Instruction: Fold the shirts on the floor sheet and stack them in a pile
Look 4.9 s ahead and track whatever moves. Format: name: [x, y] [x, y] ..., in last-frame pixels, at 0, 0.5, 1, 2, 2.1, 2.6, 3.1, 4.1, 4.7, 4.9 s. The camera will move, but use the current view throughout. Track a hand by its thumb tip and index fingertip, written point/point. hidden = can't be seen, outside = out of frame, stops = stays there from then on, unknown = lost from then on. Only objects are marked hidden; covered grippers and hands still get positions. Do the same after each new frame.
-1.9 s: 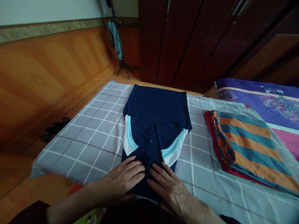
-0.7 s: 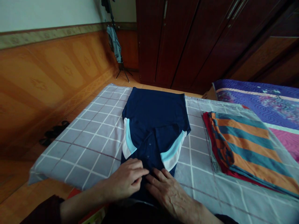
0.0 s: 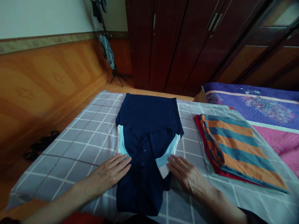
navy polo shirt with light blue and white trim: [149, 137] [153, 144] [154, 149] [152, 135] [151, 134] [151, 133] [152, 132] [151, 136] [153, 139] [151, 138]
left hand: [118, 169]/[131, 167] [126, 179]/[137, 183] [134, 132]/[137, 125] [127, 103]/[125, 105] [125, 103]/[124, 105] [124, 103]/[123, 105] [129, 104]/[130, 102] [139, 110]/[136, 104] stops
right hand: [176, 172]/[166, 167] [193, 169]/[189, 175] [177, 148]/[172, 138] [177, 104]/[178, 106] [179, 104]/[179, 106] [180, 103]/[180, 105] [180, 104]/[181, 105] [155, 114]/[160, 105] [168, 120]/[175, 112] [151, 118]/[157, 109]

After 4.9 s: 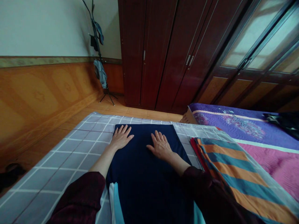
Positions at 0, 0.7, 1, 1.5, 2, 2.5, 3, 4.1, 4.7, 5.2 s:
navy polo shirt with light blue and white trim: [148, 171] [149, 174] [150, 178] [154, 186] [157, 189] [160, 198] [158, 196] [154, 157] [150, 148] [149, 175]
left hand: [133, 136]/[131, 128] [133, 135]/[130, 128] [132, 136]/[130, 128] outside outside outside outside [139, 134]/[141, 138] [123, 164]/[120, 160] unknown
right hand: [147, 145]/[152, 134] [166, 139]/[173, 131] [170, 160]/[172, 148] outside outside outside outside [174, 143]/[177, 145] [175, 153]/[181, 156] [194, 194]/[201, 204]

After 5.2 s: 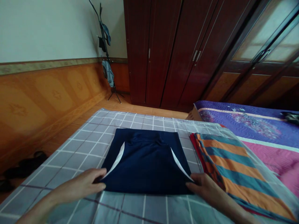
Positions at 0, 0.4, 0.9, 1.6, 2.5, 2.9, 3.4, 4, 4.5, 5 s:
navy polo shirt with light blue and white trim: [147, 162] [147, 168] [148, 168] [147, 164] [147, 165] [148, 165] [148, 164] [147, 163] [148, 165] [150, 165]
right hand: [186, 179]/[192, 188] [178, 171]/[182, 177] [173, 153]/[174, 152] [163, 141]/[162, 142] [164, 141]/[164, 141] [163, 142]/[164, 138] [159, 150]/[159, 137] [162, 162]/[169, 147] [162, 175]/[164, 157] [163, 183]/[165, 161]

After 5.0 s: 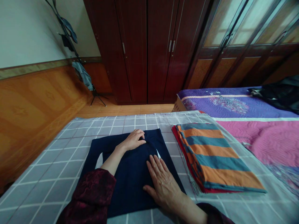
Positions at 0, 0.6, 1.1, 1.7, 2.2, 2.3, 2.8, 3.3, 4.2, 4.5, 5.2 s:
navy polo shirt with light blue and white trim: [131, 171] [131, 170] [127, 173] [124, 171] [129, 170] [130, 168] [131, 168] [132, 169] [127, 169] stops
left hand: [144, 141]/[144, 141] [148, 136]/[146, 134] [161, 155]/[162, 143] [119, 190]/[127, 180] [81, 214]/[87, 200] [72, 208]/[79, 198] [77, 199]/[76, 208] [73, 203]/[76, 205] [79, 210]/[92, 189] [99, 208]/[98, 183] [99, 207]/[100, 182]
right hand: [145, 188]/[146, 163] [146, 191]/[146, 164] [161, 202]/[159, 173] [149, 195]/[139, 176] [97, 179]/[93, 168] [99, 176]/[95, 164] [101, 176]/[96, 163] [99, 177]/[96, 163] [95, 174]/[95, 157] [115, 195]/[110, 175] [158, 197]/[154, 172]

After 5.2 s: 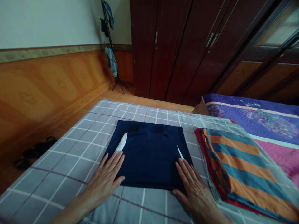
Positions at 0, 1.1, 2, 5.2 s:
navy polo shirt with light blue and white trim: [149, 154] [150, 156] [144, 159] [139, 153]
left hand: [123, 176]/[126, 157] [149, 162]/[154, 151] [192, 188]/[190, 196] [110, 133]/[112, 127]
right hand: [174, 188]/[176, 165] [183, 129]/[181, 127] [172, 108]/[170, 106] [168, 147]/[171, 143]

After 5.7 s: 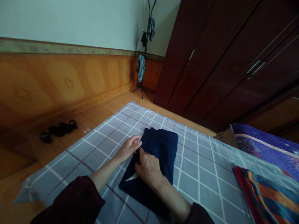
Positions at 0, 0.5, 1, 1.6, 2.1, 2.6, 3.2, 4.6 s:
left hand: [142, 142]/[142, 138] [145, 149]/[145, 139] [142, 151]/[145, 143] [141, 153]/[146, 142] [138, 154]/[146, 144] [150, 141]/[149, 132] [163, 145]/[161, 142] [150, 133]/[150, 127]
right hand: [141, 162]/[139, 151] [143, 180]/[139, 160] [140, 194]/[152, 167] [141, 192]/[137, 176] [147, 192]/[139, 185] [144, 195]/[137, 181] [142, 196]/[141, 186] [135, 194]/[137, 183]

